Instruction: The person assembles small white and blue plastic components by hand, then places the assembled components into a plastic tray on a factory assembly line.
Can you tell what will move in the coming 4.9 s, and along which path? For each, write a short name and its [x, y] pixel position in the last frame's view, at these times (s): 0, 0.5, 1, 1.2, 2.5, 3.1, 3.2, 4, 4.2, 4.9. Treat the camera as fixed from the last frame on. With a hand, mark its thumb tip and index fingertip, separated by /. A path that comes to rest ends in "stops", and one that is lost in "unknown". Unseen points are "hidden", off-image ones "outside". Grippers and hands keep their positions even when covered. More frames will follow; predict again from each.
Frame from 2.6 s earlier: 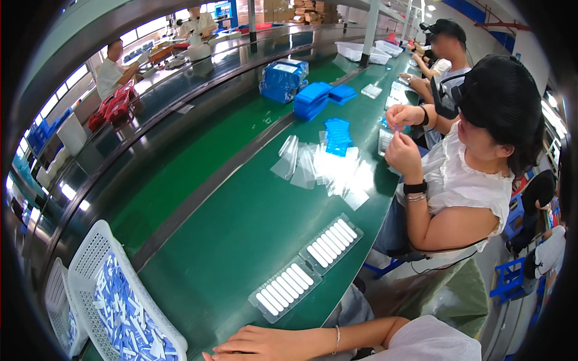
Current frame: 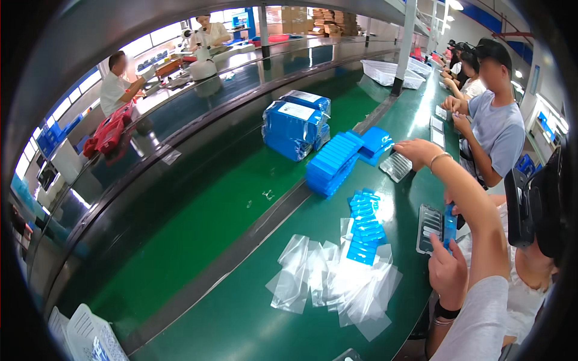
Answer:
clear plastic slotted tray: [396, 165] [337, 219] outside outside outside stops
clear tray filled with white strips: [349, 356] [349, 356] [349, 356] [349, 356] [349, 356] [339, 357] outside stops
right hand: [417, 169]/[397, 149] [382, 231]/[364, 194] outside outside outside outside/[332, 349] outside/[306, 358] outside unknown

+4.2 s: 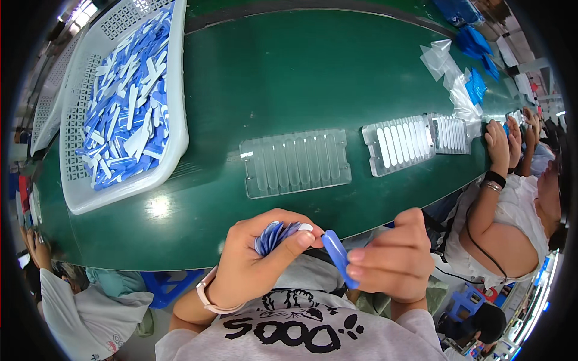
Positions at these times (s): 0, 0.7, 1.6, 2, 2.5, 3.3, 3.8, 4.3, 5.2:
bunch of blue and white strips: [278, 236] [254, 221] [253, 223] [267, 227] [259, 230] [261, 225] [273, 238] [256, 231] [263, 243]
blue and white strip: [339, 257] [355, 221] [326, 206] stops
blue and white strip: hidden [299, 241] [307, 233] [323, 184] [325, 208] [320, 209] stops
blue and white strip: hidden hidden hidden hidden hidden [320, 191] [309, 201] stops
blue and white strip: hidden hidden hidden hidden hidden hidden hidden [309, 190] [294, 199]
left hand: [309, 235]/[316, 231] [287, 219]/[292, 224] [283, 218]/[297, 223] [285, 232]/[294, 207] [282, 232]/[285, 230] [272, 223]/[289, 215] [290, 238]/[295, 236] [266, 230]/[287, 229] [276, 236]/[281, 253]
right hand: [355, 262]/[349, 266] [366, 238]/[359, 243] [336, 247]/[325, 242] [343, 167]/[349, 163] [332, 190]/[341, 170] [318, 220]/[326, 204] [328, 223]/[332, 206] [313, 224]/[311, 212] [313, 224]/[310, 211]

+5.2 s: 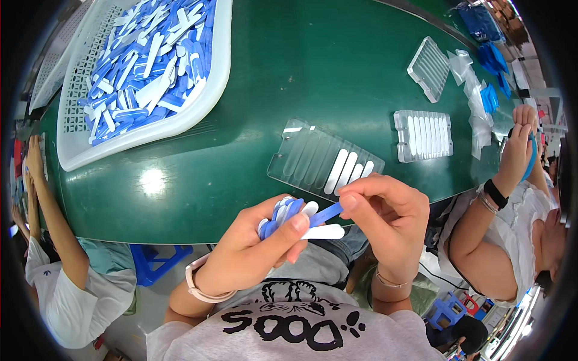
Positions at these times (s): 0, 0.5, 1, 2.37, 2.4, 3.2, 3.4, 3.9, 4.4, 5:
bunch of blue and white strips: [284, 218] [274, 205] [278, 220] [241, 181] [234, 181] [228, 208] [204, 205] [220, 206] [209, 205] [237, 271]
blue and white strip: [327, 214] [331, 163] [330, 157] stops
blue and white strip: hidden hidden [315, 194] [334, 150] [329, 151] [339, 213] [325, 224] [328, 208] [306, 149] [296, 152]
left hand: [302, 210]/[302, 231] [290, 210]/[300, 194] [291, 205]/[286, 244] [261, 179]/[277, 180] [246, 175]/[266, 175] [253, 201]/[257, 208] [222, 194]/[230, 196] [234, 198]/[253, 188] [224, 199]/[221, 182] [261, 243]/[259, 229]
right hand: [344, 200]/[342, 186] [347, 150]/[353, 141] [337, 190]/[332, 178] [344, 184]/[345, 165] [345, 178]/[346, 159] [350, 226]/[358, 222] [344, 243]/[328, 258] [335, 231]/[332, 230] [310, 155]/[312, 140] [298, 273]/[287, 281]

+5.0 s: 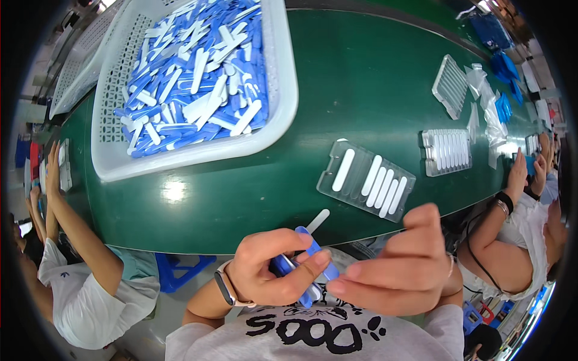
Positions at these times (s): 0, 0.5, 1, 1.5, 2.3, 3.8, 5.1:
clear plastic slotted tray: [366, 180] [366, 180] [366, 180] [366, 180] [366, 180] [365, 182] [383, 153]
bunch of blue and white strips: [294, 275] [318, 271] [259, 211] [240, 217] [294, 230] hidden [311, 205]
blue and white strip: [318, 255] [359, 265] [361, 169] [351, 173] stops
blue and white strip: [316, 222] [316, 222] [316, 222] [303, 245] [347, 237] [402, 137] [402, 137]
left hand: [314, 249]/[317, 237] [340, 249]/[350, 235] [287, 199]/[289, 198] [227, 178]/[246, 218] [328, 223]/[329, 228] [336, 227]/[365, 198] [331, 203]/[328, 157]
right hand: [350, 273]/[347, 279] [370, 275]/[372, 280] [363, 198]/[374, 189] [322, 249]/[321, 235] [359, 259]/[364, 250] [379, 235]/[394, 199] [394, 179]/[403, 140]

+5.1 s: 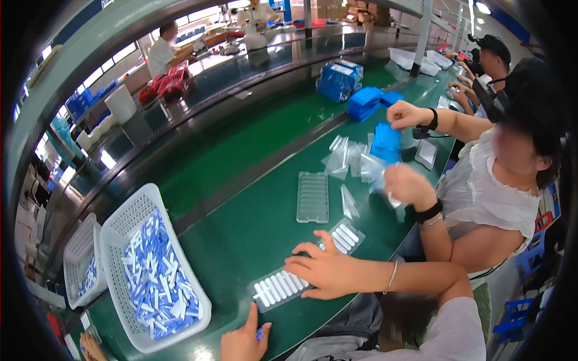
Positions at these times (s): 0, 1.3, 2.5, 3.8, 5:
clear plastic slotted tray: [283, 285] [289, 269] stops
clear plastic slotted tray: [312, 197] [257, 318] [263, 316] stops
bunch of blue and white strips: [259, 334] [254, 341] [265, 346] [260, 352] [255, 341]
left hand: [270, 328]/[254, 305] [251, 336]/[268, 326] [276, 341]/[283, 340] [271, 345]/[269, 351] [262, 342]/[266, 332]
right hand: [305, 293]/[290, 269] [279, 334]/[267, 317] [301, 322]/[293, 311] [296, 334]/[294, 316] [288, 340]/[284, 321]

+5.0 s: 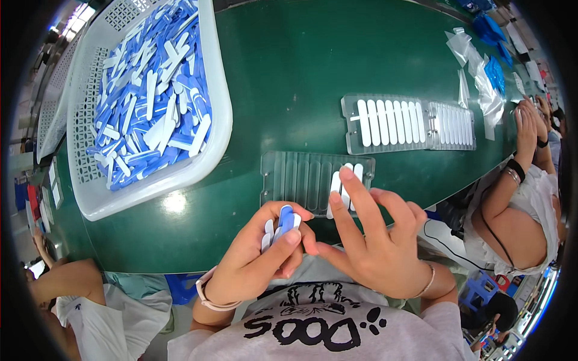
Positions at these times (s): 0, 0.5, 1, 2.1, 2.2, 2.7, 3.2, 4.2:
bunch of blue and white strips: [281, 227] [276, 253] [252, 260] [254, 265] [252, 255] [251, 231] [246, 231] [296, 245]
blue and white strip: hidden hidden [308, 219] [321, 184] [321, 184] [321, 184] [326, 188] [331, 188]
blue and white strip: hidden hidden hidden [314, 269] [300, 281] [316, 178] [315, 185] [315, 185]
left hand: [295, 234]/[305, 215] [310, 261]/[287, 251] [266, 256]/[267, 251] [301, 268]/[304, 257] [291, 264]/[296, 262] [260, 227]/[274, 201] [252, 226]/[274, 213] [310, 249]/[316, 240]
right hand: [326, 237]/[340, 206] [324, 263]/[322, 254] [343, 233]/[340, 224] [323, 275]/[318, 270] [326, 278]/[316, 279] [331, 227]/[312, 199] [317, 256]/[325, 216] [347, 243]/[332, 222]

